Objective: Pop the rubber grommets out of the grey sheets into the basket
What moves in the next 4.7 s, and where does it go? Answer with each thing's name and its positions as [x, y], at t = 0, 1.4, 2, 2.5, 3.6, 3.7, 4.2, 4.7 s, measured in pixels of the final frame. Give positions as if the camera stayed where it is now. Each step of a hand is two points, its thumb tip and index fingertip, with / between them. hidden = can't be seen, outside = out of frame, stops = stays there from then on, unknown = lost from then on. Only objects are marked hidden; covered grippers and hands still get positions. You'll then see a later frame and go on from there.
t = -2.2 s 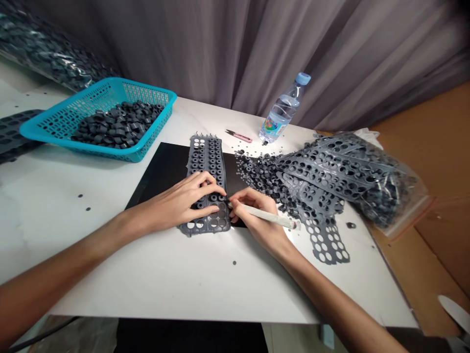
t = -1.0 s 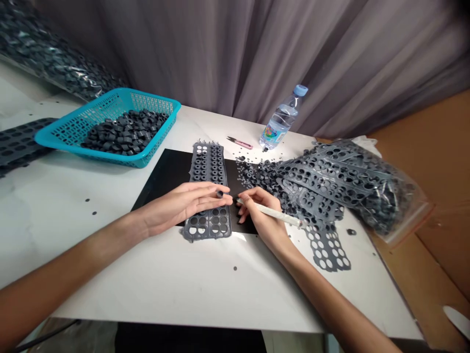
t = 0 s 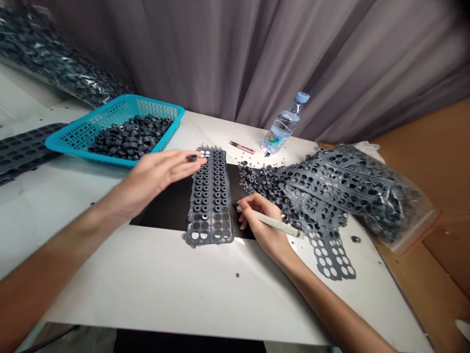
white craft knife: [270, 222] [266, 228] [236, 242] stops
pink thread snips: [243, 148] [243, 148] [243, 148] [241, 146] [241, 211] stops
black rubber grommet: [192, 158] [228, 207] [228, 208] [225, 206] [227, 205] [227, 205] [229, 209] [230, 210]
left hand: [192, 158]/[202, 158] [231, 212]/[244, 204] [231, 213]/[242, 204] [228, 211]/[238, 203] [229, 211]/[239, 200] [229, 213]/[240, 200] [231, 215]/[243, 201] [232, 218]/[243, 202]
right hand: [241, 202]/[241, 208] [239, 207]/[238, 210] [249, 186]/[237, 175] [244, 148]/[246, 150] [251, 222]/[243, 199] [251, 221]/[243, 198] [251, 223]/[242, 200] [250, 225]/[242, 201]

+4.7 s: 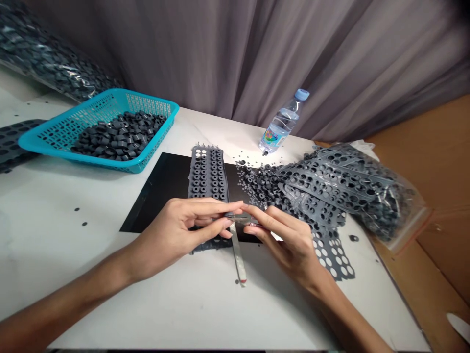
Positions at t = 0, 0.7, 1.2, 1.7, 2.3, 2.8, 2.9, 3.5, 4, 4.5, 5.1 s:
white craft knife: [237, 250] [237, 250] [237, 250] [237, 250] [237, 250] [237, 250] [237, 250] [237, 250] [256, 245] [290, 257] [272, 229]
pink thread snips: [243, 218] [243, 218] [243, 218] [243, 219] [258, 167] [237, 141] [237, 141] [243, 142] stops
left hand: [232, 223]/[243, 206] [233, 222]/[242, 205] [231, 224]/[242, 206] [230, 227]/[243, 208] [229, 219]/[237, 203] [113, 125]/[115, 111] [94, 119]/[98, 109] [182, 168]/[186, 165] [216, 214]/[224, 211] stops
right hand: [250, 229]/[242, 204] [249, 228]/[241, 205] [250, 228]/[241, 205] [251, 228]/[242, 207] [263, 175]/[259, 158] [236, 142]/[240, 138] [238, 141]/[240, 140] [227, 193]/[233, 173] [250, 221]/[232, 208] [252, 212]/[254, 218] [236, 212]/[236, 215]

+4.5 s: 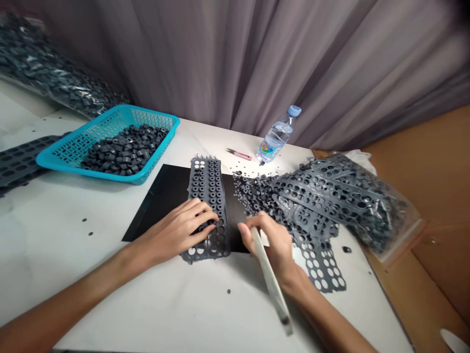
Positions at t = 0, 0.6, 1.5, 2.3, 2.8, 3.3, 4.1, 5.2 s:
white craft knife: [268, 273] [257, 245] [250, 241] [255, 241] [259, 239] [257, 239] [261, 237] [264, 235]
black rubber grommet: hidden hidden [216, 223] [207, 204] [213, 214] [214, 214] hidden hidden
left hand: [212, 226]/[219, 223] [211, 226]/[218, 223] [213, 226]/[219, 223] [204, 199]/[209, 201] [210, 209]/[220, 210] [210, 211]/[221, 213] [208, 204]/[212, 201] [215, 196]/[217, 195]
right hand: [244, 225]/[245, 230] [230, 224]/[230, 226] [226, 227]/[225, 229] [230, 221]/[231, 225] [235, 218]/[236, 222] [234, 220]/[236, 224] [233, 221]/[233, 220] [235, 218]/[235, 218]

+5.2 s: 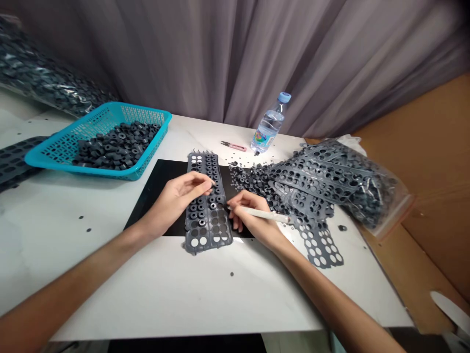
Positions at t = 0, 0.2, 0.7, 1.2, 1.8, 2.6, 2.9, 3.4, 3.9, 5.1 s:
white craft knife: [261, 214] [269, 209] [261, 225] [262, 228] [259, 245] [258, 225] [258, 225] [254, 227] [255, 230] [259, 223]
grey rubber grommet sheet: [206, 199] [206, 199] [206, 199] [206, 199] [205, 201] [206, 204] [204, 207] stops
black rubber grommet: [212, 183] [215, 193] [215, 199] [218, 201] hidden hidden hidden hidden hidden hidden
black rubber grommet: hidden hidden hidden hidden hidden hidden [214, 216] [214, 216] [216, 219] [210, 206]
left hand: [212, 184]/[214, 184] [211, 190]/[217, 188] [210, 197]/[220, 194] [213, 198]/[223, 198] [126, 137]/[139, 137] [215, 218]/[219, 214] [210, 219]/[216, 217] [210, 220]/[217, 218] [213, 221]/[218, 219] [209, 202]/[218, 199]
right hand: [233, 205]/[233, 206] [239, 196]/[239, 198] [231, 206]/[230, 209] [230, 209]/[227, 210] [224, 231]/[221, 235] [224, 218]/[226, 223] [224, 215]/[226, 220] [223, 217]/[224, 222] [223, 218]/[223, 223] [227, 208]/[229, 214]

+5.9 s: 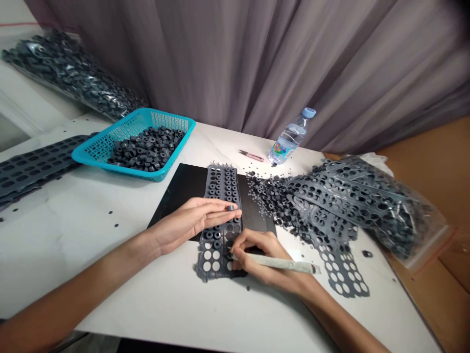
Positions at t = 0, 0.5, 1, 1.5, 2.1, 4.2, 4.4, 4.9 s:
white craft knife: [275, 263] [274, 266] [289, 236] [282, 238] [281, 242] hidden [279, 239] [282, 238]
grey rubber grommet sheet: [222, 219] [222, 225] [223, 225] [223, 223] [222, 224] [223, 204] [225, 226] [225, 221]
left hand: [225, 206]/[235, 209] [224, 202]/[237, 205] [153, 149]/[158, 137] [237, 223]/[239, 220] [237, 229]/[241, 222] [240, 225]/[248, 224] stops
right hand: [237, 251]/[237, 258] [239, 266]/[237, 270] [254, 219]/[256, 225] [253, 231]/[252, 230] [251, 230]/[250, 232] unknown

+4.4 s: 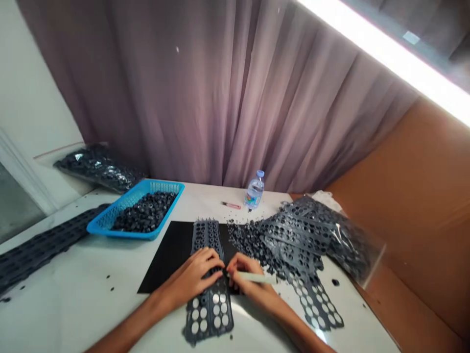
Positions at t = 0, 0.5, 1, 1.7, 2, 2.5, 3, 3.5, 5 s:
black rubber grommet: hidden hidden [225, 272] [204, 238] [212, 254] [215, 254] [160, 210] hidden hidden
black rubber grommet: hidden hidden hidden hidden hidden hidden hidden [216, 270] [209, 257]
left hand: [220, 271]/[225, 271] [217, 271]/[225, 267] [220, 274]/[224, 269] [202, 236]/[207, 235] [210, 250]/[217, 248] [210, 252]/[219, 250] [164, 215]/[166, 207] [213, 266]/[219, 265] [208, 253]/[216, 253]

